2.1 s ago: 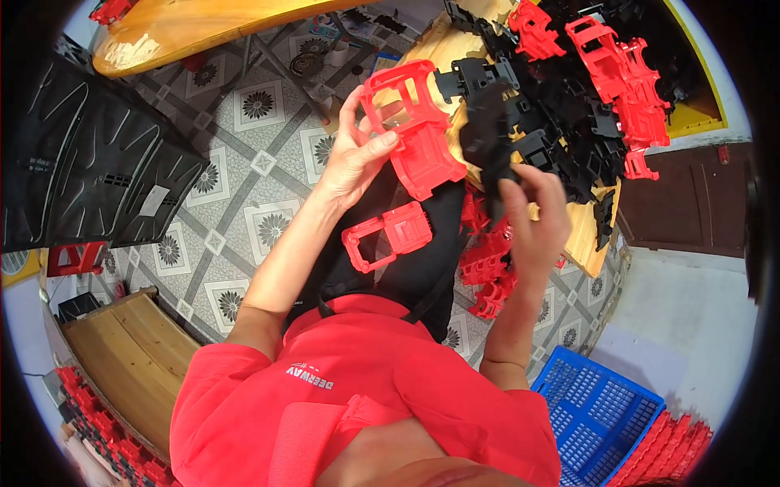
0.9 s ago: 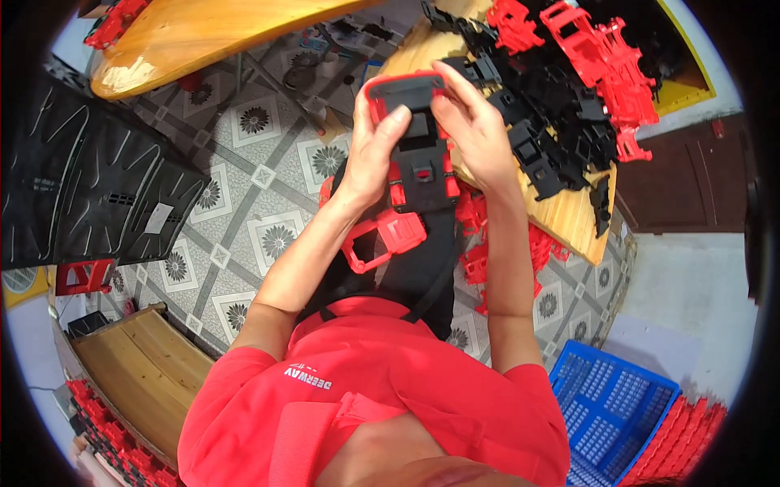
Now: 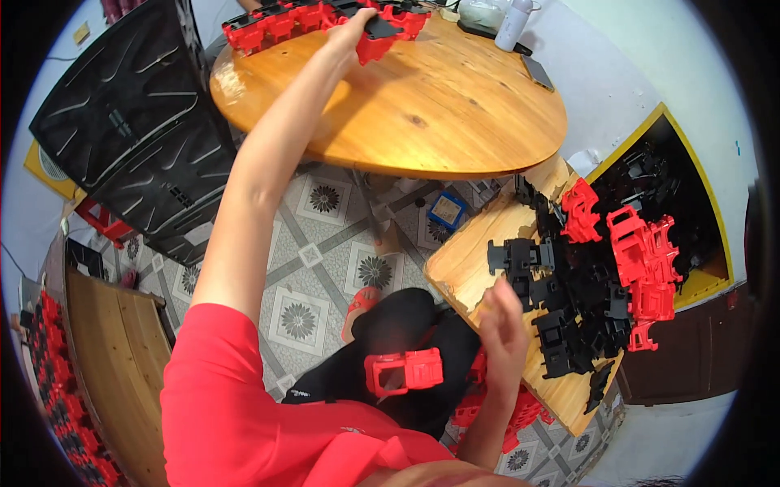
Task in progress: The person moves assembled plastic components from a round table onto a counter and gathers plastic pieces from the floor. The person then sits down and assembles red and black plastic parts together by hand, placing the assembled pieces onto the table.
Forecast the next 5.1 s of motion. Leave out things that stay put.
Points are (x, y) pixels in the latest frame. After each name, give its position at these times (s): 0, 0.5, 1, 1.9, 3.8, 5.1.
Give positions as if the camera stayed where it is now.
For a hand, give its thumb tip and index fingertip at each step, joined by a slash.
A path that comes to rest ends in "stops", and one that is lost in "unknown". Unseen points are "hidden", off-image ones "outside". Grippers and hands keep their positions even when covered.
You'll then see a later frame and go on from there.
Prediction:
red plastic toy car body: (405, 371) (405, 371) (403, 355) (422, 292) (447, 271) hidden
black plastic chassis: (519, 268) (519, 268) (519, 268) (516, 286) (472, 277) hidden
left hand: (372, 11)/(368, 20) (387, 148)/(384, 145) (423, 238)/(441, 198) (401, 293)/(424, 272) (468, 305)/(434, 222) (467, 47)/(466, 20)
right hand: (483, 321)/(495, 290) (456, 363)/(466, 339) (423, 372)/(439, 346) (525, 271)/(525, 259) (470, 319)/(492, 277) (593, 333)/(603, 329)

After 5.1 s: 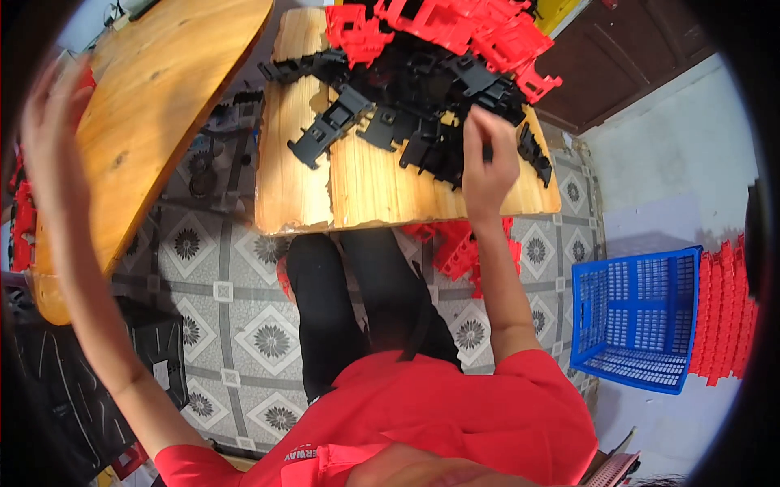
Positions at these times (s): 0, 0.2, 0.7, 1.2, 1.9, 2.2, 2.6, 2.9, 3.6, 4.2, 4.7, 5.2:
red plastic toy car body: (427, 17) (416, 9) (381, 52) (292, 217) (288, 232) (295, 246) (286, 254) (279, 255) (275, 281) (239, 297) (39, 210) hidden
black plastic chassis: (392, 125) (392, 125) (381, 128) (374, 130) (367, 176) (365, 192) (372, 195) (320, 222) (294, 260) (257, 285) (20, 210) hidden
right hand: (461, 125)/(468, 111) (438, 23)/outside (409, 45)/(422, 18) (364, 89)/(372, 78) (387, 184)/(390, 163) (401, 189)/(389, 177) (362, 180)/(347, 175) (361, 247)/(365, 225) (320, 294)/(336, 272) (343, 225)/(312, 169) (388, 267)/(374, 244) (351, 174)/(346, 149)

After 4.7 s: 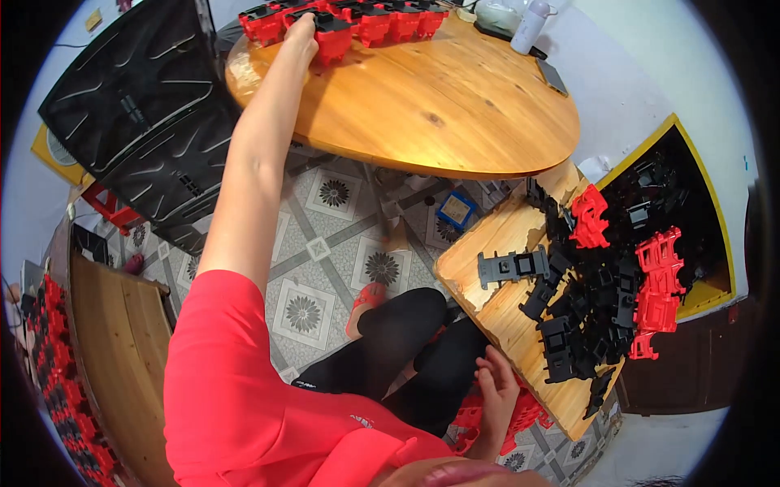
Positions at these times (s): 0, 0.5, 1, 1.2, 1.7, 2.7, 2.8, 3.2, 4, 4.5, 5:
red plastic toy car body: (589, 217) (589, 217) (587, 219) (529, 246) (428, 277) (437, 296) (436, 297) (438, 313) (455, 258) (324, 44) hidden
black plastic chassis: (514, 267) (514, 267) (514, 267) (514, 267) (514, 268) (462, 305) (460, 308) (460, 319) (487, 261) hidden hidden
red plastic toy car body: hidden (661, 273) (661, 273) (661, 273) (661, 273) (661, 273) (661, 273) (661, 273) hidden hidden (671, 290)
left hand: (315, 12)/(319, 14) outside (542, 230)/(528, 197) (526, 246)/(507, 209) (418, 273)/(408, 244) (452, 312)/(438, 247) (451, 314)/(437, 245) (470, 285)/(468, 255) (479, 308)/(429, 180) (349, 33)/(337, 36) (471, 189)/(459, 150)
right hand: (484, 369)/(490, 349) (533, 302)/(544, 287) (579, 248)/(586, 243) (521, 300)/(532, 288) (503, 268)/(518, 261) (448, 338)/(460, 316) (457, 332)/(483, 306) (486, 281)/(491, 259) (509, 328)/(518, 271) (485, 350)/(495, 326) (659, 256)/(683, 254)

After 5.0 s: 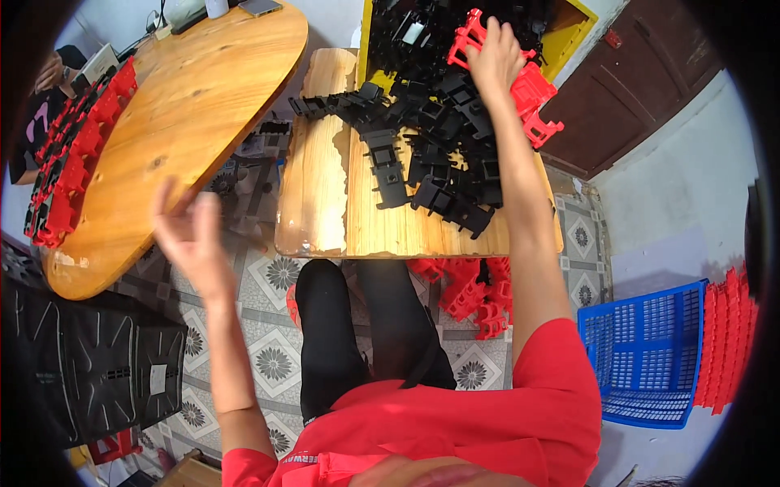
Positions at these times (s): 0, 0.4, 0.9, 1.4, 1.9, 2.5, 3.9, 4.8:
red plastic toy car body: (506, 58) (497, 21) (337, 260) (306, 277) (306, 284) (306, 290) (239, 172) (146, 74)
black plastic chassis: (386, 168) (386, 168) (386, 168) (387, 177) (315, 273) (324, 273) (258, 196) (145, 52)
left hand: (203, 197)/(169, 182) (352, 185)/(337, 156) (332, 244)/(302, 213) (247, 270)/(280, 246) (263, 251)/(290, 232) (305, 263)/(280, 229) (191, 178)/(214, 150) (170, 189)/(141, 180)
right hand: (466, 43)/(490, 20) (501, 22)/(511, 16) (357, 291)/(342, 263) (383, 179)/(378, 165) (345, 301)/(323, 291) (327, 256)/(329, 226) (304, 214)/(303, 146) (158, 41)/(169, 42)

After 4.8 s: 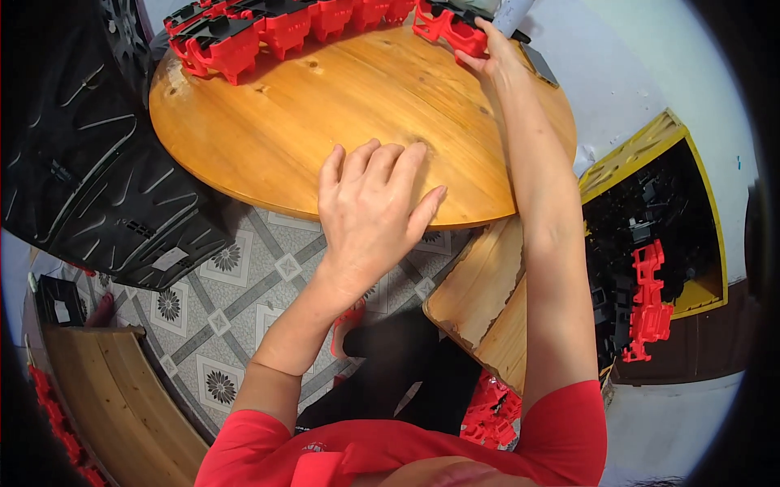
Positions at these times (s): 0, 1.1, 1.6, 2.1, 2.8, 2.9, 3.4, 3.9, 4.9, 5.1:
red plastic toy car body: (447, 33) (525, 81) (525, 81) hidden hidden hidden hidden hidden hidden hidden
red plastic toy car body: (651, 317) (658, 318) (530, 358) (486, 348) (477, 364) (476, 365) (481, 394) (506, 356) (403, 33) (414, 36)
black plastic chassis: hidden (625, 319) (625, 319) (615, 327) (512, 374) (508, 375) (503, 391) (531, 340) (434, 26) (422, 8)
left hand: (432, 190)/(416, 150) (571, 342)/(580, 317) (519, 381)/(484, 292) (470, 313)/(489, 308) (478, 319)/(502, 321) (479, 325)/(502, 317) (520, 365)/(516, 322) (535, 318)/(525, 275) outside/(389, 6) outside
right hand: (476, 17)/(474, 26) (639, 320)/(648, 317) (560, 380)/(562, 370) (606, 335)/(615, 326) (493, 398)/(509, 388) (487, 400)/(503, 390) (534, 356)/(534, 327) (518, 378)/(545, 334) (497, 376)/(506, 359) (594, 328)/(606, 317)

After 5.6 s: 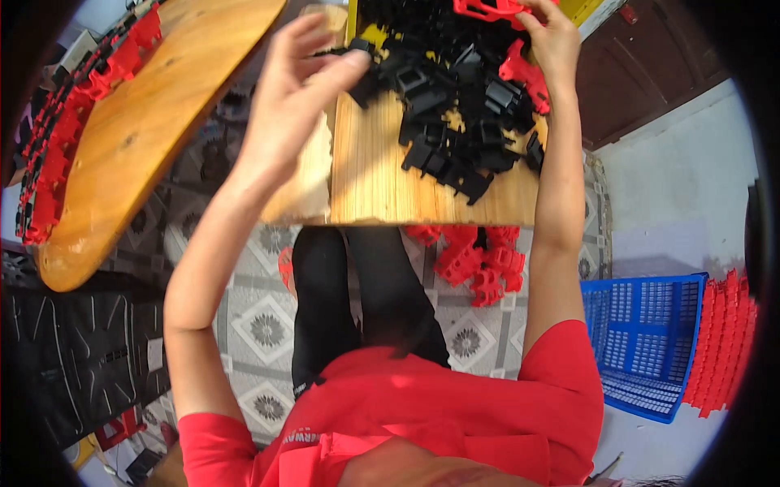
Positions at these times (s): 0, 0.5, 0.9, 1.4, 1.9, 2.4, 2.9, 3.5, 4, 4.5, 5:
red plastic toy car body: (497, 9) (338, 234) (324, 232) (294, 257) (276, 238) (290, 245) (276, 267) (247, 235) (102, 117) (46, 164) (93, 108)
black plastic chassis: (505, 100) (504, 116) (484, 127) (320, 164) (329, 183) (296, 222) (292, 242) (257, 205) (89, 98) hidden hidden
left hand: (357, 60)/(308, 17) (309, 211)/(312, 195) (286, 231)/(287, 209) (256, 260)/(254, 239) (241, 248)/(228, 226) (261, 236)/(237, 206) (263, 242)/(235, 205) (205, 193)/(212, 164) (60, 114)/(60, 136) (30, 152)/(22, 192) (257, 109)/(230, 89)
right hand: (513, 10)/(515, 2) (482, 124)/(489, 113) (495, 133)/(496, 119) (361, 134)/(357, 123) (345, 173)/(345, 157) (319, 243)/(339, 232) (309, 260)/(332, 242) (301, 195)/(304, 126) (325, 241)/(322, 180) (432, 167)/(437, 148) (540, 67)/(546, 64)

